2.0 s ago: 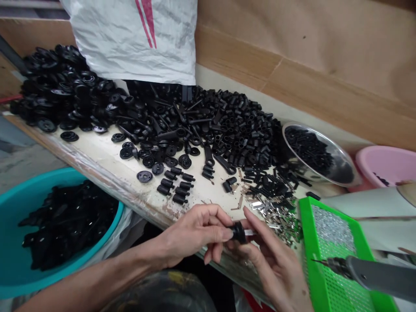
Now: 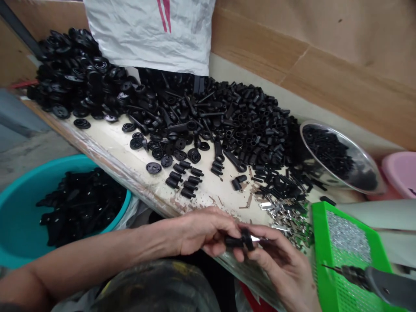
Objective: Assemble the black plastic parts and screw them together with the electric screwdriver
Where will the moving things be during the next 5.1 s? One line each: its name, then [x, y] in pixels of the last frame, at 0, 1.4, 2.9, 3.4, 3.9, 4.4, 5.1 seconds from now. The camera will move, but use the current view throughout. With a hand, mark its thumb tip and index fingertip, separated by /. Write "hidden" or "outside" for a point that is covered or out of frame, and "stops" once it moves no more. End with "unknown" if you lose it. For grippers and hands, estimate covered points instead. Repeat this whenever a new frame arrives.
left hand: [239, 235]/[244, 242] [241, 241]/[241, 244] [251, 247]/[242, 239] [244, 229]/[243, 243] [243, 237]/[241, 237] stops
right hand: [250, 246]/[249, 231] [246, 252]/[246, 234] [252, 246]/[252, 228] [256, 241]/[261, 215] [257, 237]/[251, 219] [253, 238]/[245, 220] [254, 242]/[247, 218]

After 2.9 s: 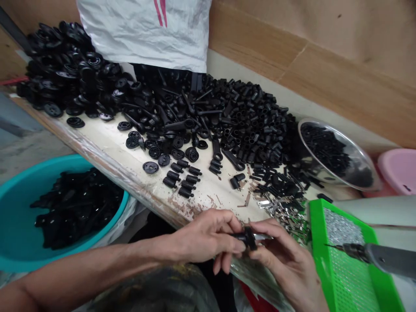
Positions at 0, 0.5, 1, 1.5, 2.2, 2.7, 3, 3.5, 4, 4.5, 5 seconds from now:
black plastic latch assembly with metal tab: [248, 238] [246, 235] [242, 237] [242, 236] [242, 235] [243, 241] [242, 242] [240, 239] [244, 230] [251, 249] [246, 233]
left hand: [249, 247]/[241, 238] [243, 228]/[241, 242] [241, 236]/[239, 237] [237, 238]/[238, 240] [238, 235]/[242, 243] [242, 242]/[240, 238] [242, 244]/[242, 249] [238, 249]/[239, 239] [240, 241]/[242, 230] [248, 254]/[243, 241] [247, 235]/[243, 231]
right hand: [250, 245]/[251, 227] [254, 240]/[260, 214] [255, 236]/[249, 218] [252, 237]/[243, 219] [252, 241]/[245, 217] [245, 249]/[242, 229] [243, 251]/[240, 232] [244, 249]/[241, 232] [246, 238]/[248, 223] [252, 255]/[251, 240] [252, 240]/[260, 213]

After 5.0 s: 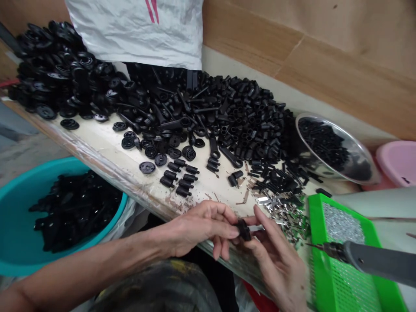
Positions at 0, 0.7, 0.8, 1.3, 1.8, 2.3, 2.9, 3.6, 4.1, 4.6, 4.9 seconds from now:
black plastic latch assembly with metal tab: [244, 231] [239, 227] [239, 225] [239, 227] [240, 227] [242, 229] [243, 234] [247, 230] [260, 228] [279, 253] [276, 244]
left hand: [244, 232]/[241, 228] [237, 228]/[237, 227] [237, 227]/[237, 228] [237, 225]/[236, 232] [242, 227]/[239, 234] [243, 229]/[240, 238] [240, 240]/[242, 236] [246, 233]/[244, 221] [259, 241]/[254, 222] [273, 250]/[270, 268] [277, 246]/[269, 255]
right hand: [250, 237]/[258, 210] [247, 233]/[252, 207] [247, 233]/[249, 209] [247, 233]/[247, 210] [246, 233]/[244, 215] [248, 234]/[249, 212] [245, 241]/[241, 225] [254, 239]/[247, 222] [264, 240]/[260, 217] [289, 267]/[276, 233] [286, 259]/[274, 227]

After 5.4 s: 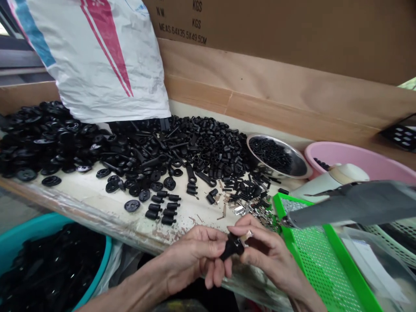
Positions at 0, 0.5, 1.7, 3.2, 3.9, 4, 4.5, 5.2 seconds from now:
black plastic latch assembly with metal tab: [235, 245] [236, 245] [229, 240] [227, 236] [221, 237] [221, 239] [224, 246] [225, 247]
left hand: [228, 246]/[234, 259] [228, 240]/[226, 242] [229, 247]/[229, 245] [221, 236]/[225, 236] [219, 239]/[222, 243] [218, 241]/[221, 240] [219, 240]/[217, 242] [221, 250]/[225, 247]
right hand: [243, 258]/[233, 236] [242, 253]/[232, 231] [237, 247]/[233, 225] [234, 238]/[224, 225] [228, 239]/[219, 226] [227, 241]/[219, 229] [236, 253]/[223, 235] [234, 252]/[222, 234]

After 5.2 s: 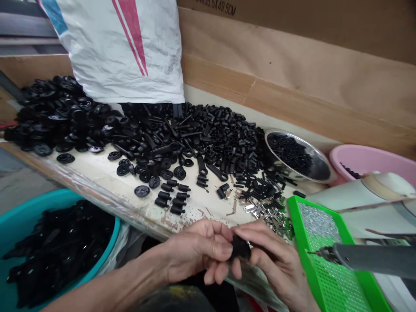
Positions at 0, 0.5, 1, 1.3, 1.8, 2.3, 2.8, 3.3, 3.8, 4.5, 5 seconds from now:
black plastic latch assembly with metal tab: [240, 247] [244, 237] [239, 231] [239, 229] [241, 228] [243, 239] [247, 240] [242, 232] [233, 225] [229, 222] [233, 224]
left hand: [237, 250]/[239, 247] [241, 240]/[240, 239] [237, 238]/[238, 232] [236, 234]/[235, 229] [235, 237]/[237, 231] [243, 232]/[236, 232] [241, 246]/[241, 249] [240, 224]/[238, 228] [232, 224]/[231, 227] stops
right hand: [249, 253]/[237, 233] [251, 243]/[240, 225] [245, 241]/[241, 227] [247, 239]/[244, 227] [246, 237]/[243, 221] [253, 246]/[247, 229] [250, 250]/[248, 227] [248, 242]/[247, 230] [239, 235]/[236, 224] [235, 232]/[230, 218] [241, 226]/[237, 221]

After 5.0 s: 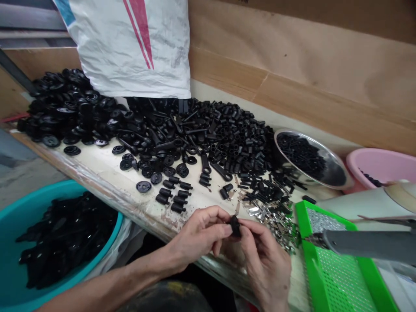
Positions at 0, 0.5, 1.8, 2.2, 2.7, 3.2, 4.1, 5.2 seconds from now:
black plastic latch assembly with metal tab: [235, 227] [229, 223] [233, 217] [229, 219] [226, 221] [223, 224] [230, 230] [234, 242]
left hand: [234, 227]/[232, 227] [232, 225]/[230, 224] [224, 217]/[225, 213] [224, 222]/[224, 218] [223, 222]/[221, 219] [219, 224]/[218, 222] [229, 231]/[225, 225] [230, 248]/[227, 231]
right hand: [244, 230]/[240, 224] [236, 231]/[231, 220] [238, 225]/[241, 211] [235, 226]/[236, 212] [234, 227]/[233, 216] [230, 229]/[231, 211] [236, 235]/[231, 219] [238, 249]/[231, 231]

